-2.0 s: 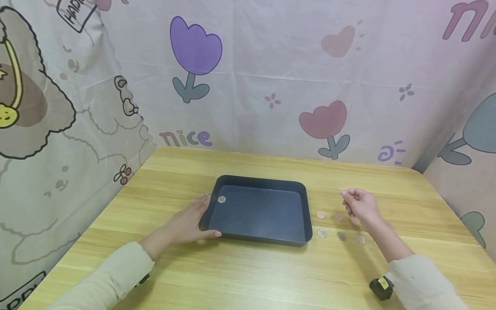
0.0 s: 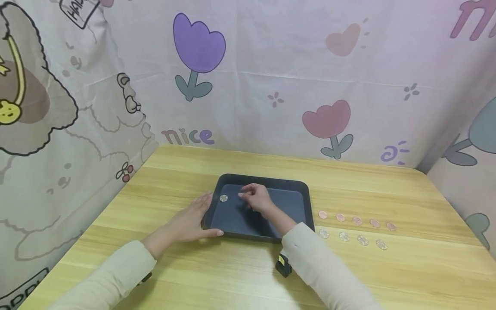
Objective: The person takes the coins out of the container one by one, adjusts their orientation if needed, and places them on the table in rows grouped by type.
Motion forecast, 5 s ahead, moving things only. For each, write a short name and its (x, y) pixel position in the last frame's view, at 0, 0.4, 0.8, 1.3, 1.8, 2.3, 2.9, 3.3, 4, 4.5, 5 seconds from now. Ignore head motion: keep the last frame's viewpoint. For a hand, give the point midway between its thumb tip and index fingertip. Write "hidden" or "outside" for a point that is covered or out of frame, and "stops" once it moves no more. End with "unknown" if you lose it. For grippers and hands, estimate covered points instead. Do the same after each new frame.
silver coin: (223, 198) (223, 198) (223, 198) (223, 199) (222, 203) (227, 205) (250, 199) (264, 202) (291, 206) (319, 215) (343, 223)
right hand: (234, 194) (225, 196) (218, 197) (217, 199) (218, 205) (223, 205) (247, 200) (261, 204) (291, 209) (319, 219) (343, 228)

